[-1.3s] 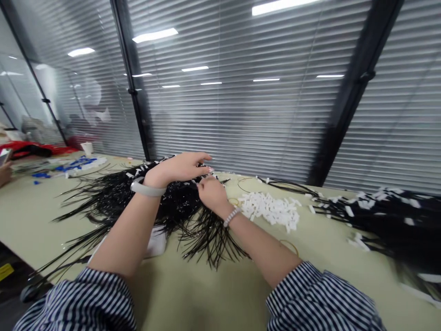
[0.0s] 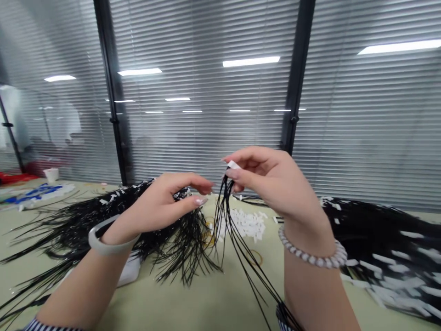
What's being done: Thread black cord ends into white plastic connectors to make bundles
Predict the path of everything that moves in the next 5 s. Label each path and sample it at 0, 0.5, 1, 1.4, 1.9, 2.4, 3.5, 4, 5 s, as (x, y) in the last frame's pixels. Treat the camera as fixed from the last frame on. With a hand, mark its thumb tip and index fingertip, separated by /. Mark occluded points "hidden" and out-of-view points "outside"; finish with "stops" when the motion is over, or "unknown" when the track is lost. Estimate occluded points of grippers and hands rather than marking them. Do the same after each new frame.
black cord bundle with white connector: (228, 221) (221, 240) (255, 248) (275, 303) (278, 305) (269, 301) (273, 307) stops
small white plastic connector: hidden hidden hidden hidden hidden (259, 234) (241, 271) (242, 279) (240, 275)
left hand: (203, 199)/(212, 189) (216, 190)/(207, 194) (234, 207)/(235, 211) (254, 287)/(251, 293) (246, 294)/(250, 298) (242, 285)/(249, 291) (241, 288)/(244, 300) (242, 290)/(239, 303) (241, 290)/(240, 298)
right hand: (228, 172)/(224, 163) (218, 181)/(221, 159) (263, 264)/(258, 281) (301, 323)/outside (253, 230)/(254, 232) (253, 231)/(259, 238) (241, 274)/(244, 273) stops

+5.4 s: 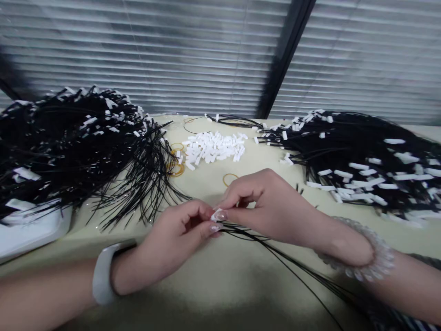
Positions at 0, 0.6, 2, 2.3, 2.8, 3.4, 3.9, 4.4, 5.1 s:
black cord bundle with white connector: (255, 236) (255, 241) (246, 245) (246, 243) (245, 241) (242, 231) (250, 221) (242, 224) (243, 240)
small white plastic connector: (216, 215) (213, 221) (211, 215) (210, 208) (209, 206) (209, 201) (204, 188) (205, 189) (209, 203)
left hand: (218, 225)/(213, 230) (211, 224)/(214, 228) (219, 220)/(216, 227) (216, 215)/(214, 219) (217, 215)/(213, 220) (215, 210)/(209, 219) (209, 199)/(206, 206) (211, 201)/(209, 206) (219, 215)/(218, 225)
right hand: (223, 215)/(220, 221) (232, 227)/(239, 233) (235, 220)/(247, 233) (231, 223)/(254, 234) (234, 218)/(242, 231) (248, 206)/(242, 214) (355, 84)/(347, 45) (230, 182)/(228, 197) (224, 194)/(223, 203)

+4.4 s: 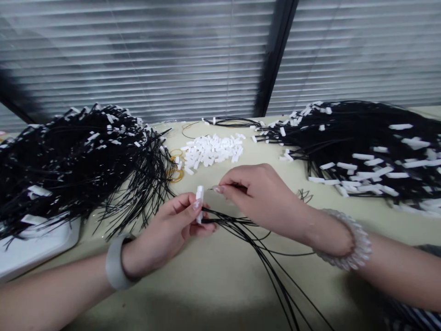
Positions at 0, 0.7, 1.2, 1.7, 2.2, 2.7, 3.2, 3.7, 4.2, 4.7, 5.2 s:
black cord bundle with white connector: (238, 226) (240, 242) (243, 246) (242, 237) (236, 229) (236, 232) (235, 231) (237, 227) (239, 231) stops
small white plastic connector: (200, 193) (205, 207) (207, 212) (200, 202) (202, 202) (202, 201) (202, 202) (200, 199) (203, 201) stops
left hand: (206, 205)/(205, 209) (215, 218)/(216, 228) (218, 224)/(215, 235) (208, 212)/(210, 221) (211, 213)/(210, 220) (212, 213)/(212, 218) (212, 213)/(214, 216) (210, 208)/(207, 217) (211, 213)/(211, 220) stops
right hand: (223, 185)/(223, 199) (218, 197)/(220, 205) (223, 200)/(217, 209) (229, 219)/(252, 229) (233, 209)/(234, 220) (228, 216)/(234, 222) (235, 214)/(235, 221) (279, 128)/(265, 129) (229, 185)/(230, 196) (230, 184)/(246, 199) (231, 185)/(250, 201)

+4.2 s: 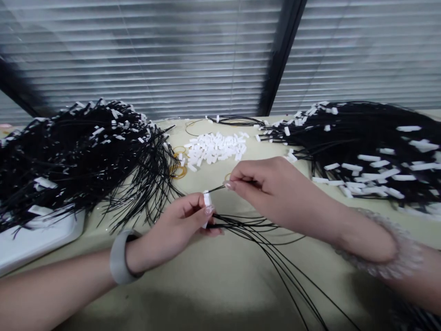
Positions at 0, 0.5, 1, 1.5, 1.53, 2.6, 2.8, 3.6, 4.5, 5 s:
black cord bundle with white connector: (243, 227) (241, 227) (242, 227) (242, 227) (242, 227) (244, 241) (245, 242) (246, 244) (246, 234) (246, 234)
small white plastic connector: (207, 198) (207, 198) (208, 200) (208, 200) (208, 199) (209, 212) (209, 212) (210, 210) (206, 203) (206, 199)
left hand: (215, 209)/(214, 216) (214, 209)/(213, 217) (216, 209)/(215, 219) (216, 209)/(214, 219) (216, 209)/(214, 219) (222, 222)/(220, 231) (222, 221)/(222, 231) (220, 219)/(216, 230) (215, 212)/(214, 222) (219, 213)/(214, 219)
right hand: (235, 182)/(234, 193) (235, 181)/(250, 197) (236, 182)/(255, 198) (236, 187)/(255, 200) (236, 187)/(255, 200) (221, 199)/(221, 214) (220, 201)/(223, 216) (225, 201)/(225, 210) (253, 192)/(266, 198) (272, 189)/(310, 148)

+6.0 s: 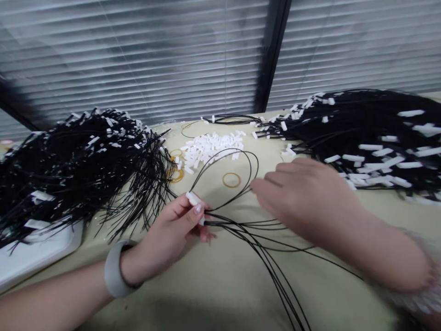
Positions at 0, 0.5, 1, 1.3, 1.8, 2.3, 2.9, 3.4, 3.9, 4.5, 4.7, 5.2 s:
black cord bundle with white connector: (238, 225) (237, 221) (241, 240) (241, 243) (242, 248) (244, 257) (230, 231) (234, 235) (241, 236) (244, 240) (244, 243) (243, 245)
small white plastic connector: (193, 199) (193, 194) (205, 210) (207, 212) (210, 217) (214, 223) (203, 208) (205, 207) (204, 205) (209, 211) (211, 213) (213, 217)
left hand: (208, 207)/(205, 214) (207, 203)/(204, 209) (215, 221)/(213, 229) (216, 222)/(213, 231) (222, 228)/(215, 239) (226, 233)/(218, 247) (216, 218)/(214, 230) (217, 218)/(216, 230) (216, 214)/(216, 223) (219, 222)/(216, 234) (220, 223)/(216, 235) (220, 226)/(217, 240)
right hand: (268, 190)/(272, 201) (309, 135)/(303, 120) (248, 194)/(246, 203) (247, 195)/(246, 203) (241, 207)/(238, 214) (239, 217)/(235, 229) (238, 236)/(251, 245) (254, 224)/(254, 241) (388, 106)/(345, 75) (243, 204)/(247, 220) (241, 206)/(247, 222) (241, 205)/(261, 222)

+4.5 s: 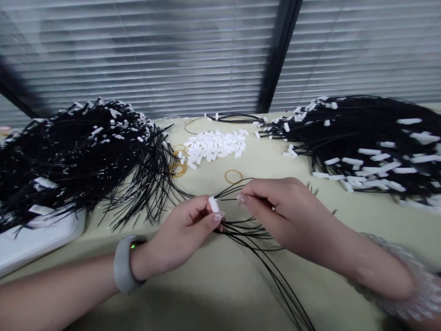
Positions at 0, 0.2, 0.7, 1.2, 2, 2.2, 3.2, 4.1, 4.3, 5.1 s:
black cord bundle with white connector: (247, 233) (246, 235) (246, 237) (245, 243) (235, 218) (232, 218) (231, 228) (236, 207) (242, 220) (242, 232)
small white plastic connector: (214, 204) (215, 207) (217, 210) (217, 217) (201, 190) (202, 192) (204, 196) (196, 187) (204, 193) (212, 205)
left hand: (223, 215)/(219, 226) (223, 216)/(220, 228) (224, 219)/(220, 233) (225, 223)/(222, 237) (213, 198)/(212, 204) (212, 200)/(213, 205) (213, 205)/(213, 212) (208, 192)/(207, 197) (213, 202)/(215, 208) (221, 216)/(221, 226)
right hand: (248, 199)/(251, 214) (245, 201)/(251, 216) (245, 200)/(265, 217) (233, 210)/(236, 225) (245, 215)/(259, 225) (239, 215)/(248, 227) (233, 234)/(238, 239) (316, 133)/(305, 115) (290, 159)/(288, 129) (246, 192)/(245, 199)

